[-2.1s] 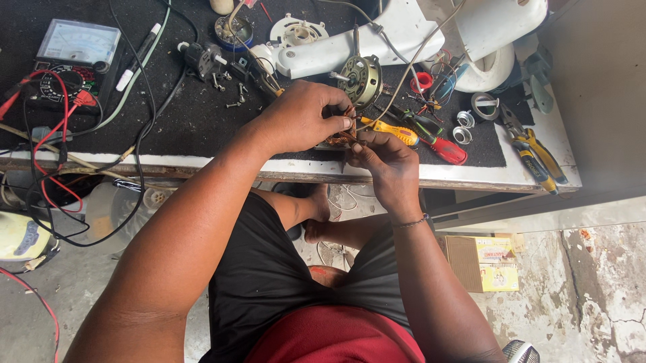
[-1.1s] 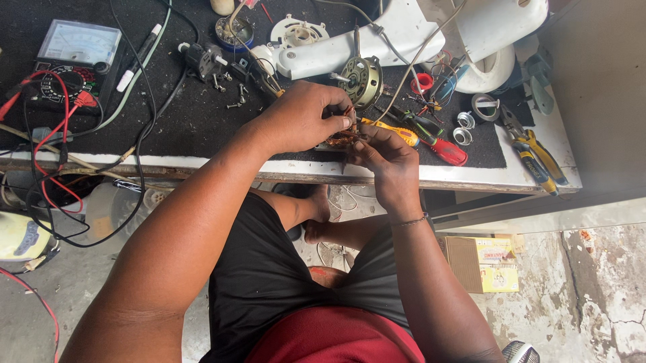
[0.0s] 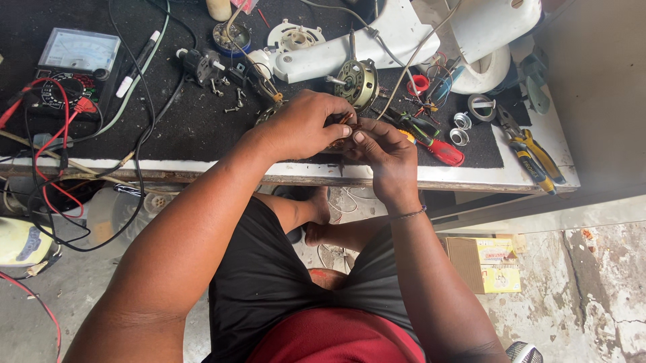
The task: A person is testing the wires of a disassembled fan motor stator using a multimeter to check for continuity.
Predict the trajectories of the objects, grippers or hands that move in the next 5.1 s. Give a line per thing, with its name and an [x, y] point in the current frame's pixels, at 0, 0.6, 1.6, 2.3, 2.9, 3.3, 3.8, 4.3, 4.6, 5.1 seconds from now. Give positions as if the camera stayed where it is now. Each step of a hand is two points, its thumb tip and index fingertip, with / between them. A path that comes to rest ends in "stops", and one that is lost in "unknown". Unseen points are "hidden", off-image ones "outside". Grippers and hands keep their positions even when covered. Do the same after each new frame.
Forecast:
left hand: [351, 127]/[352, 110] [353, 123]/[354, 108] [350, 125]/[353, 110] [351, 125]/[353, 112] [343, 138]/[349, 136] [334, 155]/[342, 154] [333, 155]/[333, 156] [336, 157]/[341, 148] [335, 158]/[336, 156] [332, 164]/[335, 161]
right hand: [356, 133]/[359, 124] [356, 131]/[363, 129] [354, 127]/[360, 131] [377, 138]/[384, 135] [377, 154]/[374, 152] [375, 159]/[373, 151] [355, 157]/[353, 165] [353, 163]/[348, 158] [353, 163]/[351, 157] [349, 169]/[348, 159]

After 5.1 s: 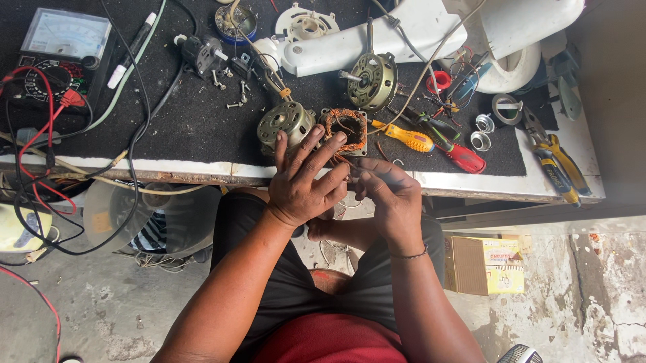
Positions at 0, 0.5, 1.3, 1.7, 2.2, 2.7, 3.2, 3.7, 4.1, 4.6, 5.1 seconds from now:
left hand: [344, 170]/[347, 167] [345, 172]/[347, 166] [346, 167]/[348, 162] [344, 162]/[347, 163] [343, 160]/[346, 163] [344, 161]/[346, 164] [344, 162]/[352, 162] [357, 149]/[358, 143] [362, 151]/[359, 143] [360, 136]/[357, 144] [359, 139]/[359, 145]
right hand: [362, 176]/[360, 164] [365, 174]/[362, 163] [365, 169]/[358, 166] [355, 175]/[359, 172] [360, 167]/[359, 172] [361, 169]/[358, 172] [359, 176]/[357, 169] [364, 162]/[362, 158] [365, 160]/[364, 157] [363, 152]/[368, 149] [365, 154]/[367, 154]

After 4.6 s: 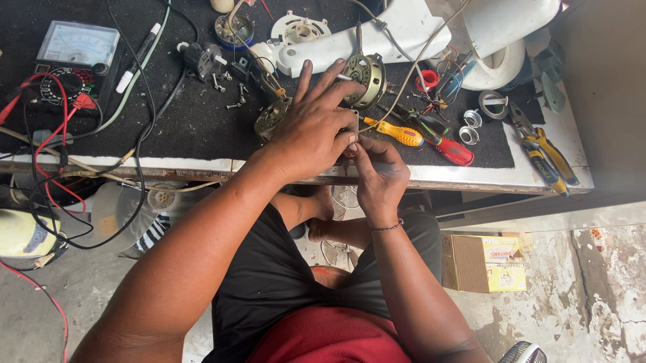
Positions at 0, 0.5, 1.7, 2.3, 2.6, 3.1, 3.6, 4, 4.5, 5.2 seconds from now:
square stator with copper windings and lead wires: [348, 127] [348, 127] hidden [343, 131] [338, 129] stops
left hand: [350, 130]/[347, 137] [349, 132]/[349, 138] [356, 129]/[355, 133] [341, 124]/[348, 128] [314, 125]/[321, 111] [314, 168]/[305, 145] [314, 149]/[313, 140] [317, 140]/[317, 134] [317, 141]/[316, 135] [313, 146]/[313, 140]
right hand: [354, 146]/[359, 143] [356, 147]/[358, 148] [356, 146]/[360, 146] [358, 154]/[359, 153] [358, 158]/[359, 157] [352, 164]/[354, 158] [354, 167]/[364, 154] [338, 190]/[338, 181] [355, 161]/[348, 154] [349, 169]/[346, 162]

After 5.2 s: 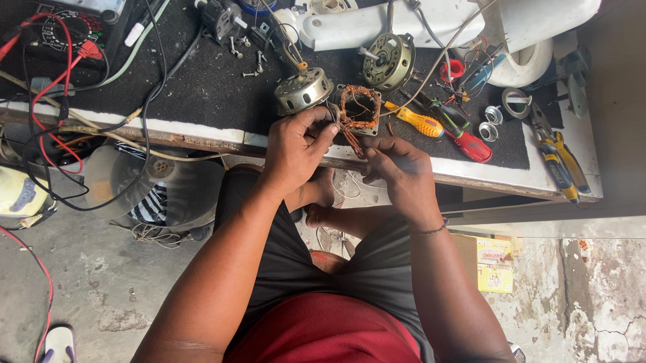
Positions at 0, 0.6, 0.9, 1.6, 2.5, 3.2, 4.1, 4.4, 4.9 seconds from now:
right hand: [368, 152]/[365, 146] [356, 155]/[359, 145] [349, 159]/[357, 146] [363, 142]/[362, 149] [358, 149]/[355, 154] [359, 103]/[364, 104] [373, 113]/[376, 115] [358, 100]/[359, 94] [361, 152]/[362, 164]

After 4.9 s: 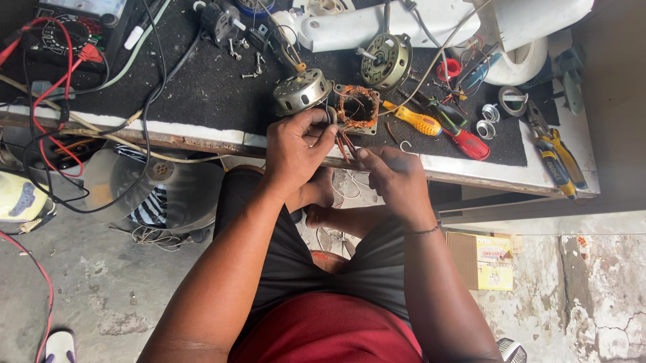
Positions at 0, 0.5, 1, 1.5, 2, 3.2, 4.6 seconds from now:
right hand: [361, 151]/[362, 163] [372, 145]/[370, 156] [374, 147]/[373, 159] [414, 133]/[413, 139] [408, 136]/[411, 136] [365, 160]/[373, 168] [379, 162]/[381, 169]

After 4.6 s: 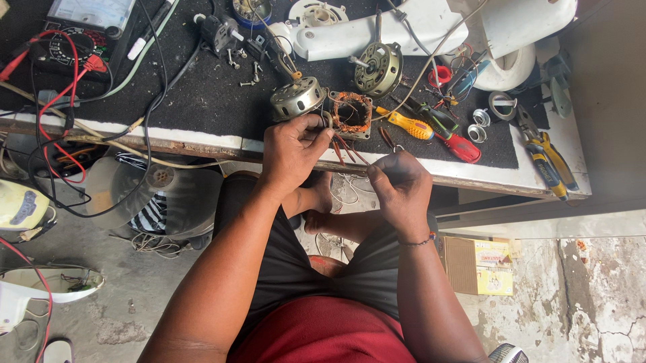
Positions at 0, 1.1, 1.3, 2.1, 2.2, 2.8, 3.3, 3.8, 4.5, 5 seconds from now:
right hand: [371, 166]/[374, 172] [373, 161]/[366, 170] [373, 164]/[370, 169] [400, 163]/[400, 162] [406, 151]/[407, 149] [400, 141]/[398, 142] [347, 160]/[350, 165] [374, 174]/[374, 174] [379, 151]/[383, 150] [340, 159]/[332, 169]

